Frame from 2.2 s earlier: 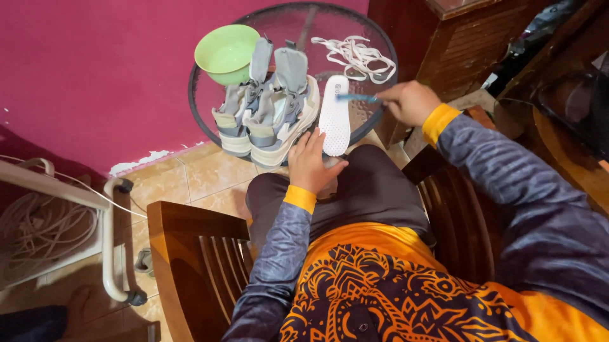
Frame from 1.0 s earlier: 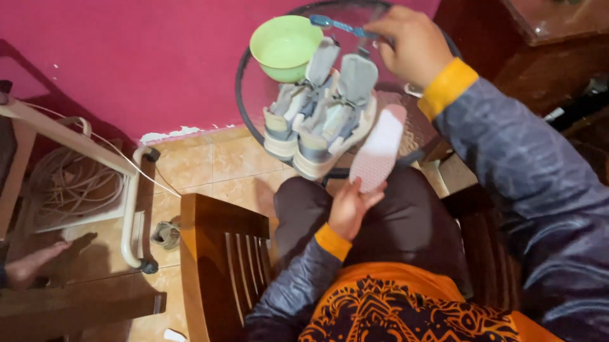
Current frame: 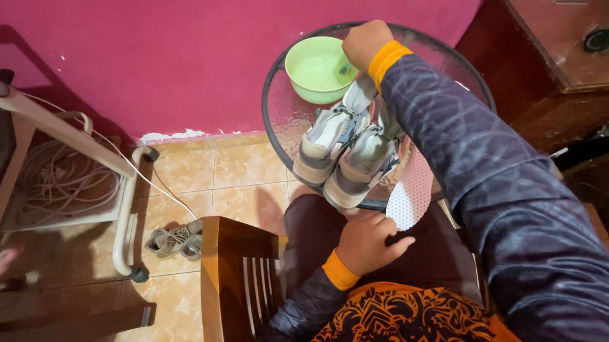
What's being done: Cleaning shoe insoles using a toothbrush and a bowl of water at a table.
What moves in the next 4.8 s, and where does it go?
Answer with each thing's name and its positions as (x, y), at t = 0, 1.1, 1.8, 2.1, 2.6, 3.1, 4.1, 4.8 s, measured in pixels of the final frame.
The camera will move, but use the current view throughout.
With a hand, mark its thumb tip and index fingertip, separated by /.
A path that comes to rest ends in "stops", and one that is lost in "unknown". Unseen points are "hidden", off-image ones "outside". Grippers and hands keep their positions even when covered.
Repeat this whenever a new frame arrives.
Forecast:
white perforated insole: (412, 184) (423, 176) (423, 174) (422, 174) (423, 173) (422, 168) (425, 166) (427, 166)
blue toothbrush: (346, 66) (447, 170) (429, 184) (427, 187) (434, 179) (417, 198) (422, 186) (421, 199)
left hand: (411, 240)/(384, 240) (406, 218)/(406, 210) (406, 215)/(405, 209) (404, 215)/(404, 208) (404, 213)/(404, 207) (399, 207)/(395, 198) (391, 205)/(395, 195) (393, 208)/(395, 196)
right hand: (358, 47)/(356, 52) (477, 190)/(468, 188) (459, 206)/(441, 195) (458, 205)/(438, 195) (466, 204)/(444, 190) (454, 213)/(437, 201) (452, 207)/(433, 194) (452, 211)/(438, 199)

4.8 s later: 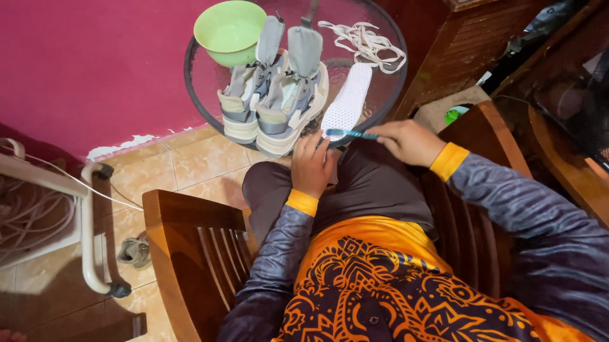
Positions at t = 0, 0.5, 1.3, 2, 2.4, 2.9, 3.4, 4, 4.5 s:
blue toothbrush: (352, 134) (360, 125) (354, 128) (354, 141) (368, 118) (363, 128) (365, 121) (371, 115) (357, 131)
left hand: (329, 150)/(328, 137) (330, 153)/(321, 132) (329, 152)/(311, 123) (331, 155)/(321, 128) (333, 154)/(329, 131) (332, 154)/(330, 133) (342, 150)/(340, 136) stops
right hand: (380, 137)/(366, 130) (386, 137)/(376, 129) (383, 140)/(370, 133) (386, 141)/(374, 134) (395, 128)/(385, 121) (394, 135)/(381, 127) (389, 132)/(382, 124) (394, 128)/(392, 127) (384, 136)/(384, 137)

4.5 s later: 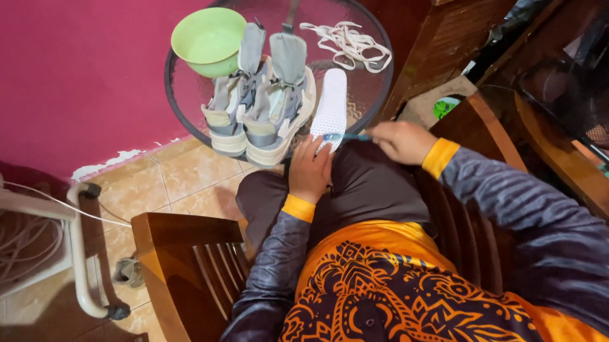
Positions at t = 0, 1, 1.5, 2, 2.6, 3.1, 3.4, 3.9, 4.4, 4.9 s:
blue toothbrush: (349, 136) (339, 132) (349, 106) (345, 114) (350, 101) (354, 120) (359, 119) (370, 99) (357, 112) (358, 79)
left hand: (333, 154)/(330, 145) (334, 157)/(330, 144) (334, 158)/(329, 145) (333, 158)/(329, 141) (333, 156)/(330, 140) (345, 149)/(332, 137) (345, 146)/(331, 134) (343, 144)/(334, 125) (343, 145)/(339, 125) (342, 145)/(339, 124)
right hand: (377, 140)/(376, 140) (370, 129)/(361, 126) (375, 116)/(366, 109) (373, 120)/(364, 115) (375, 112)/(367, 107) (379, 118)/(370, 113) (385, 120)/(377, 116) (392, 111)/(386, 107) (383, 113)/(373, 108) (379, 91)/(375, 87)

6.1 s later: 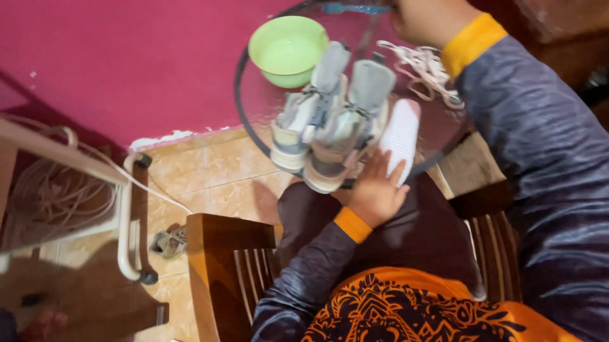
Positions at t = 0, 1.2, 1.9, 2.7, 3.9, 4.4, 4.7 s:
blue toothbrush: (357, 9) (326, 27) (423, 112) (413, 132) (433, 148) (435, 143) (425, 157)
left hand: (406, 187)/(403, 160) (405, 188)/(406, 160) (404, 179)/(404, 159) (403, 176)/(403, 156) (396, 180)/(390, 164) (382, 191)/(382, 170) (385, 192)/(381, 181)
right hand: (399, 15)/(398, 11) (358, 21)/(350, 27) (455, 131)/(449, 124) (448, 141)/(445, 137) (466, 159)/(455, 152) (466, 159)/(459, 151) (463, 173)/(453, 165)

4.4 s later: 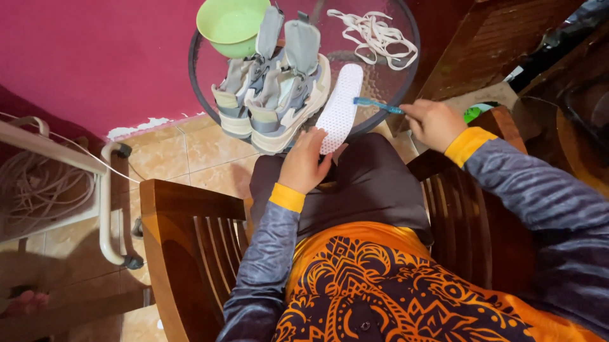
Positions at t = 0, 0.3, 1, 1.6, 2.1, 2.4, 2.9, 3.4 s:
white perforated insole: (340, 108) (341, 108) (341, 107) (344, 109) (353, 112) stops
blue toothbrush: (380, 105) (369, 119) (360, 115) (362, 90) (358, 106) (370, 90) (404, 67) (398, 80)
left hand: (331, 153)/(328, 133) (333, 155)/(328, 143) (332, 152)/(330, 144) (332, 152)/(330, 145) (334, 150)/(332, 148) stops
right hand: (407, 118)/(401, 112) (403, 131)/(395, 125) (396, 128)/(386, 122) (387, 102)/(387, 95) (381, 109)/(389, 108) (397, 94)/(402, 92) (431, 83)/(426, 72) (421, 95)/(415, 91)

